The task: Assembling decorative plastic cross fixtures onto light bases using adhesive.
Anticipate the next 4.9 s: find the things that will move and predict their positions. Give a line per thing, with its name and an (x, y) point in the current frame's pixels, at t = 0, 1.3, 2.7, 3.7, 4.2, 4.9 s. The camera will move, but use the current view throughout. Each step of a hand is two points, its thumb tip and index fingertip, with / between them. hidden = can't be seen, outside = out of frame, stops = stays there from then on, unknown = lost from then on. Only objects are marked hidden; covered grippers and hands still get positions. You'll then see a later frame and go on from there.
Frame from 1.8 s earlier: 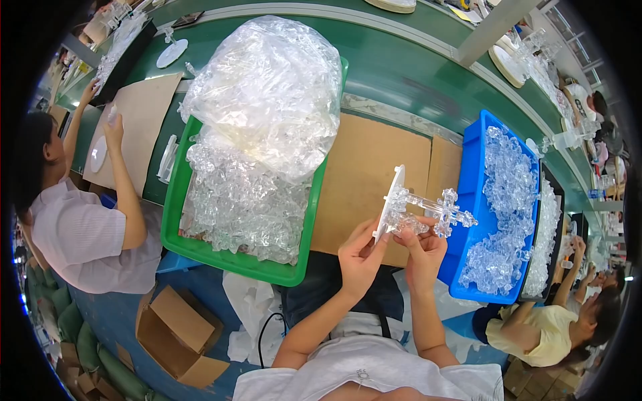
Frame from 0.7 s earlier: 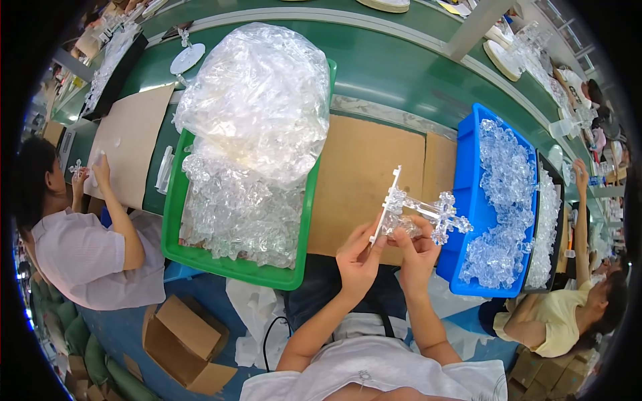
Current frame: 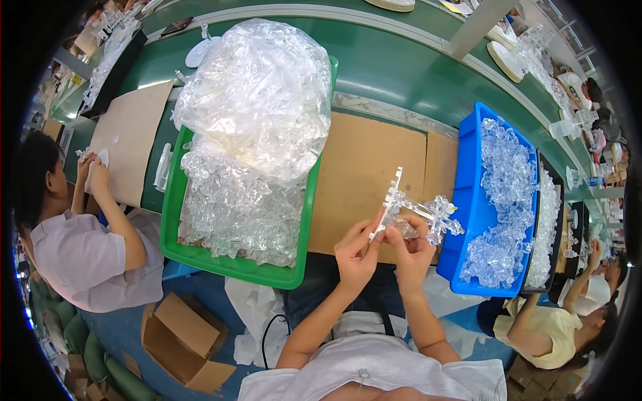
white round base with clear cross: (389, 205) (355, 184) (368, 184) stops
white round base with clear cross: (201, 51) (201, 51) (201, 51) (400, 96) (406, 132) (406, 132)
small glue bottle with yellow nozzle: hidden (445, 211) (445, 211) (445, 211) (445, 211) (394, 245)
small clear plastic ornament: hidden (481, 182) (413, 197) stops
left hand: (381, 232)/(380, 219) (341, 246)/(346, 237) (369, 230)/(370, 206) (369, 228)/(375, 205) (363, 226)/(370, 203) (368, 211)/(370, 195)
right hand: (389, 230)/(399, 217) (494, 188)/(497, 182) (389, 214)/(408, 195) (423, 77)/(425, 74) (475, 204)/(497, 173) (383, 250)/(402, 240)

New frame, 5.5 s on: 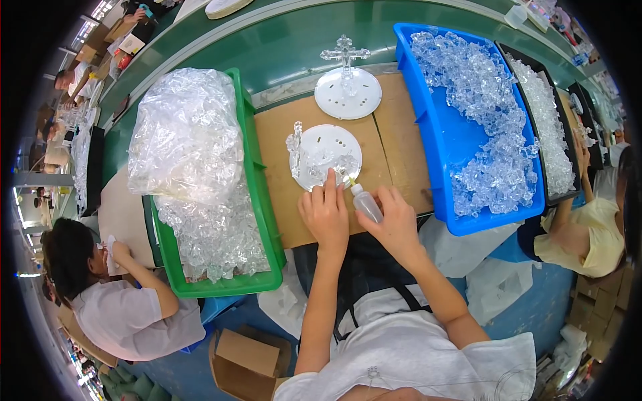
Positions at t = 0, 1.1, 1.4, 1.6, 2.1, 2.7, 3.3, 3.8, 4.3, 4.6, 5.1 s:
white round base with clear cross: (326, 157) (349, 153) stops
small glue bottle with yellow nozzle: (366, 205) (385, 207) (383, 207) (384, 206) (384, 206) (380, 208) (378, 208) (379, 209) (384, 206) (403, 159) (403, 163)
left hand: (339, 186)/(332, 170) (356, 204)/(363, 181) (356, 205)/(364, 182) unknown
right hand: (361, 213)/(374, 199) (379, 215)/(392, 203) (377, 213)/(390, 204) (377, 212)/(391, 204) (379, 211)/(391, 204) (375, 219)/(385, 204) (372, 219)/(381, 205) (374, 219)/(381, 205) (379, 216)/(389, 198) (391, 173)/(412, 153) (426, 245)/(416, 217)

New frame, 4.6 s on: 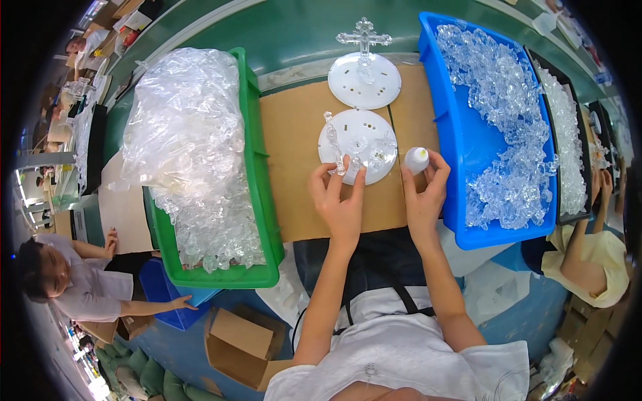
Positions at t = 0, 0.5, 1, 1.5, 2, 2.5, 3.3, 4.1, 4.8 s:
white round base with clear cross: (357, 146) (357, 146) (355, 149) (303, 20) (326, 5) stops
white round base with clear cross: (364, 79) (364, 79) (364, 79) (364, 79) (364, 79) (337, 136) (314, 163) (330, 176) (337, 192)
clear plastic figurine: hidden hidden hidden hidden hidden hidden (382, 188) (377, 189) (362, 215)
left hand: (361, 174)/(345, 160) (329, 211)/(327, 198) (326, 208)/(325, 195) (324, 214)/(324, 201) (327, 215)/(325, 202) (234, 228)/(222, 220) (341, 207)/(317, 194) (334, 203)/(320, 184) (340, 231)/(330, 203)
right hand: (401, 172)/(426, 153) (431, 257)/(423, 227) (361, 136)/(356, 135) outside outside (351, 100)/(330, 85) (372, 201)/(361, 179) (367, 207)/(378, 167) (352, 234)/(366, 193)

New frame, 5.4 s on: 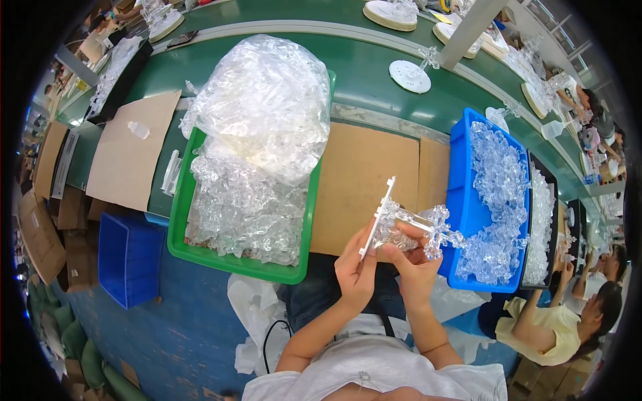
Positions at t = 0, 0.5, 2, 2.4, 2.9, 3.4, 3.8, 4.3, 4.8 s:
white round base with clear cross: (381, 217) (353, 187) stops
white round base with clear cross: (409, 76) (409, 76) (409, 138) (402, 142) stops
clear plastic figurine: (397, 237) (361, 195) hidden hidden hidden hidden hidden hidden hidden
small clear plastic ornament: hidden hidden hidden hidden (485, 179) (373, 228) (362, 208) (370, 202) (385, 194)
left hand: (374, 248)/(373, 223) (358, 222)/(351, 196) (351, 258)/(355, 252) (339, 266)/(345, 260) (350, 272)/(356, 264) (364, 241)/(358, 223) (342, 239)/(338, 220) (357, 239)/(351, 221) (373, 220)/(374, 202)
right hand: (386, 249)/(403, 224) (354, 206)/(362, 190) (427, 113)/(426, 107) (472, 168)/(471, 155) (487, 190)/(490, 178) (372, 229)/(377, 213) (357, 211)/(364, 200) (366, 207)/(375, 195) (416, 248)/(435, 238)

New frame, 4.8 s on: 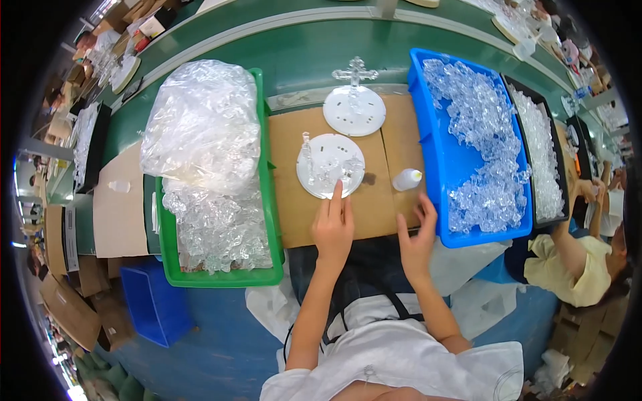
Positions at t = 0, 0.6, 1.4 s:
small glue bottle with yellow nozzle: (406, 179) (388, 202) (380, 204)
right hand: (402, 214)/(420, 199) (387, 216)/(398, 195) (380, 219)/(386, 197)

